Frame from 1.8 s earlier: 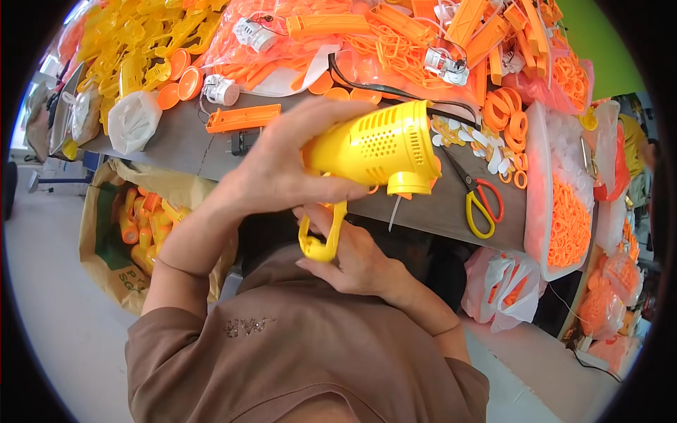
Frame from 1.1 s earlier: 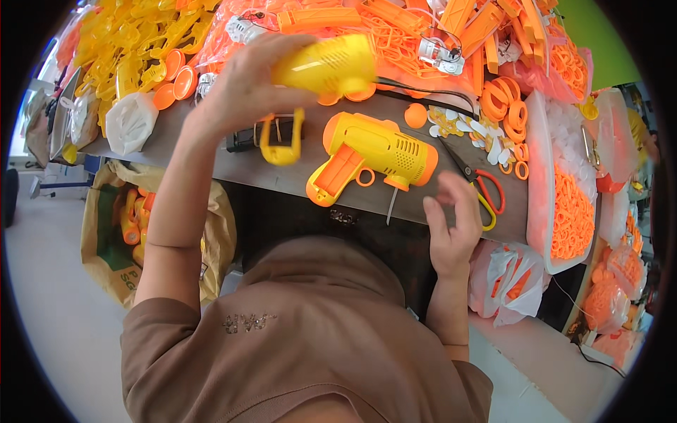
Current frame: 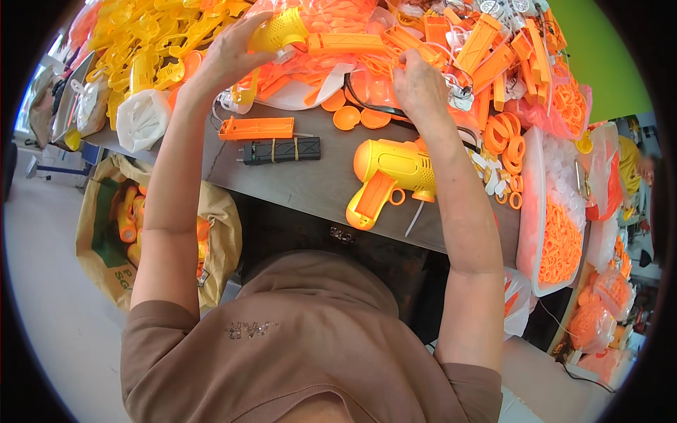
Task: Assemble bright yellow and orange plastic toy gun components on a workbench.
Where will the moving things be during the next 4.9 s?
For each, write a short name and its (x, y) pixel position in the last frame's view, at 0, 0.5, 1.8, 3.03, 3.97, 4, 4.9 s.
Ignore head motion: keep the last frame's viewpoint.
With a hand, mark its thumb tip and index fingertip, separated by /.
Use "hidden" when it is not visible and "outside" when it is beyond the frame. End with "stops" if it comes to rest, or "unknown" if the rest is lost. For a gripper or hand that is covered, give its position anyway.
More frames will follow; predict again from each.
yellow gun shell half with open-frame grip: (273, 34) (257, 43) stops
assembled yellow and orange toy gun: (391, 169) (391, 169) (381, 185) (379, 182) (372, 183) stops
orange oval trim ring: (398, 63) (440, 113) (381, 182) stops
Bubble logo sticker: hidden hidden hidden (421, 179) (392, 183) (389, 182) (381, 181)
left hand: (268, 54)/(269, 15) (361, 153)/(369, 117) (359, 178)/(368, 160) (369, 168)/(376, 142) (347, 194)/(363, 175) (347, 194)/(363, 175) (343, 194)/(372, 179)
right hand: (397, 71)/(404, 65) (450, 112)/(449, 98) (425, 166)/(425, 154) (434, 185)/(435, 178) (410, 196)/(412, 178) (409, 196)/(411, 178) (388, 198)/(391, 174)

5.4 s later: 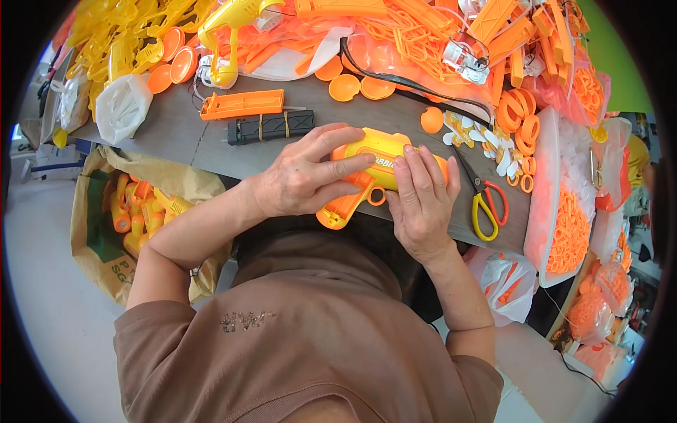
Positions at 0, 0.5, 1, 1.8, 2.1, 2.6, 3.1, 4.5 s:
assembled yellow and orange toy gun: (376, 164) (377, 155) (391, 162) (390, 161) (392, 153) (386, 151) (386, 161) (388, 160)
orange oval trim ring: hidden hidden hidden (415, 62) (441, 61) (395, 149) (395, 158) (397, 159)
left hand: (346, 179)/(374, 159) (334, 130)/(339, 94) (366, 184)/(384, 145) (363, 172)/(384, 142) (362, 165)/(382, 131) (357, 167)/(376, 131) (351, 172)/(380, 143) (349, 176)/(375, 155)
right hand: (391, 193)/(399, 159) (352, 172)/(352, 124) (391, 46)/(415, 43) (407, 69)/(421, 58) (435, 68)/(444, 52) (407, 162)/(405, 141) (448, 149)/(454, 128) (437, 165)/(435, 164)

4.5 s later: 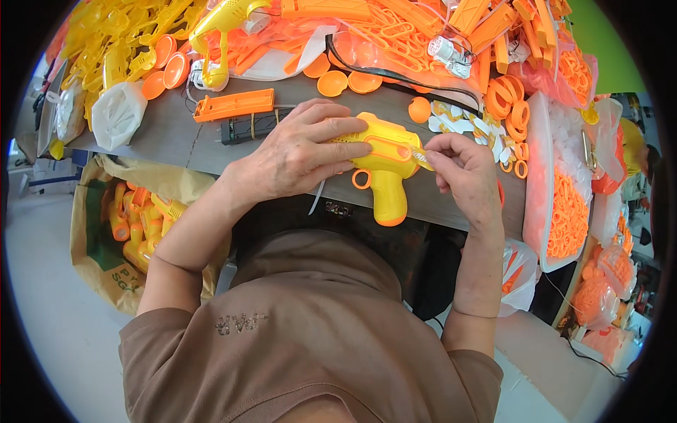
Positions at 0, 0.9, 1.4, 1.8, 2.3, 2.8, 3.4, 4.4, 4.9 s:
assembled yellow and orange toy gun: (379, 151) (378, 149) (378, 149) (378, 149) (379, 148) (388, 156) (139, 222) hidden hidden
orange oval trim ring: (388, 149) (391, 151) (390, 151) (388, 150) (390, 149) (400, 158) hidden hidden hidden
Bubble logo sticker: (420, 158) (395, 151) (391, 151) (390, 150) (391, 149) (401, 158) hidden hidden hidden
left hand: (342, 169)/(366, 146) (347, 169)/(368, 148) (345, 168)/(373, 143) (347, 167)/(378, 147) (347, 169)/(376, 151) (359, 177)/(377, 122) (131, 250)/(131, 203) (158, 50)/(156, 37) (358, 157)/(369, 138)
right hand: (429, 153)/(427, 154) (406, 167)/(411, 143) (400, 169)/(403, 143) (392, 170)/(394, 138) (408, 147)/(406, 129) (425, 160)/(424, 126) (293, 247)/(279, 195) (400, 171)/(404, 142) (609, 138)/(613, 133)

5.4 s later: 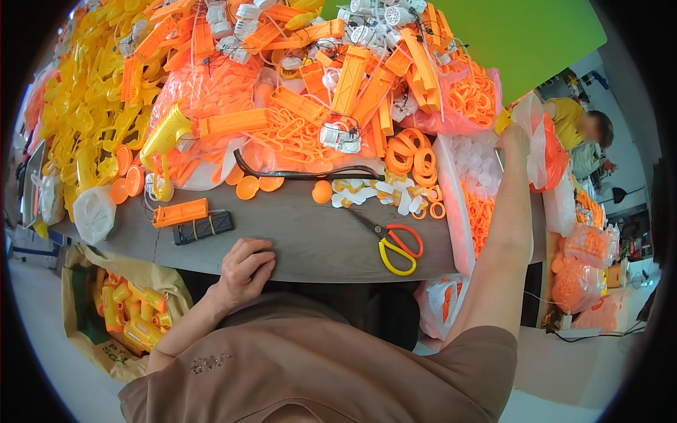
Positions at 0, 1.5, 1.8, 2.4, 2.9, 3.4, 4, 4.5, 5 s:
yellow gun shell half with solid grip: hidden (289, 219) (284, 222) (272, 229) stops
white motor unit with wired orange battery holder: (340, 137) (338, 135) (339, 131) (309, 112) (230, 73) (226, 26) (214, 27) (213, 39) (216, 56)
left hand: (270, 262)/(271, 256) (295, 273)/(297, 240) (287, 262)/(285, 232) (309, 130)/(299, 119) (230, 64)/(250, 65) outside/(242, 4) outside/(230, 11) outside/(223, 33) (231, 12)/(250, 35)
right hand: (503, 132)/(509, 130) (345, 152)/(355, 134) (345, 142)/(353, 127) (330, 100)/(323, 102) (313, 92)/(309, 81) (261, 64)/(264, 46) (277, 41)/(257, 46) (264, 46)/(266, 38) (219, 154)/(227, 128)

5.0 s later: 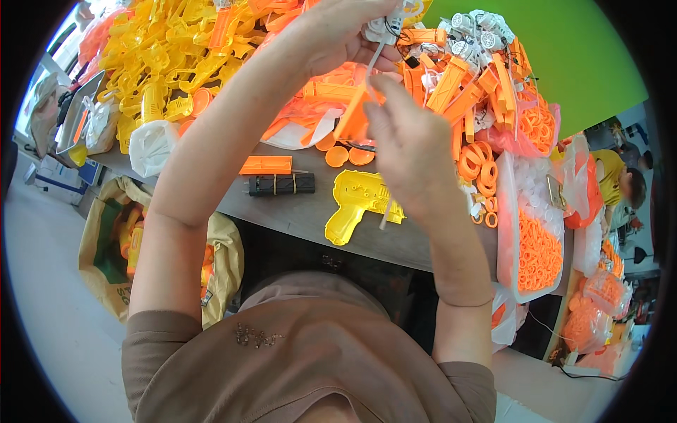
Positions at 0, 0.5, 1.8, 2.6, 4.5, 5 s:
white motor unit with wired orange battery holder: (385, 26) (400, 27) (395, 35) (397, 87) (395, 162) (398, 161)
left hand: outside/(397, 22) (401, 2)/(409, 29) (396, 31)/(398, 42) (391, 91)/(397, 96) (390, 171)/(389, 164) (391, 169)/(390, 164)
right hand: (363, 108)/(368, 89) (406, 78)/(425, 71) (418, 74)/(408, 65) (392, 150)/(379, 126) (388, 209)/(389, 189) (395, 201)/(392, 199)

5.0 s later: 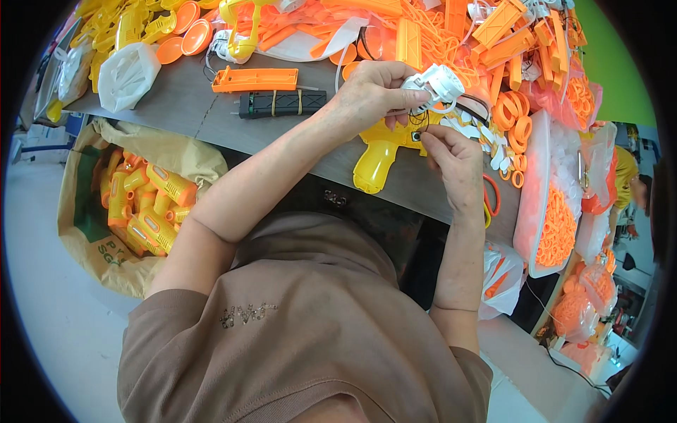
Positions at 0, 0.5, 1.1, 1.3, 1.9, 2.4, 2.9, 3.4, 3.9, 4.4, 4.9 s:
yellow gun shell half with solid grip: (392, 137) (392, 137) (395, 141) (395, 143) (400, 147) (393, 153) (393, 152) (396, 150) (395, 150) (394, 153) (399, 148)
white motor unit with wired orange battery holder: (435, 89) (439, 96) (437, 101) (437, 102) (443, 111) (441, 117) (441, 113) (443, 110) (441, 113) stops
left hand: (429, 96)/(425, 91) (435, 106)/(429, 95) (433, 112)/(427, 102) (434, 113)/(428, 103) (438, 116)/(433, 106) (435, 125)/(432, 106) (433, 123)/(429, 105) (436, 119)/(431, 108) (435, 122)/(426, 108) (435, 129)/(431, 111) (435, 128)/(425, 112)
right hand: (425, 136)/(419, 134) (424, 135)/(425, 137) (421, 140)/(428, 142) (418, 139)/(425, 135) (420, 138)/(427, 138) (420, 139)/(419, 131) (413, 140)/(419, 134) (416, 138)/(417, 138) (421, 139)/(418, 135) (419, 141)/(420, 134) (423, 165)/(430, 144)

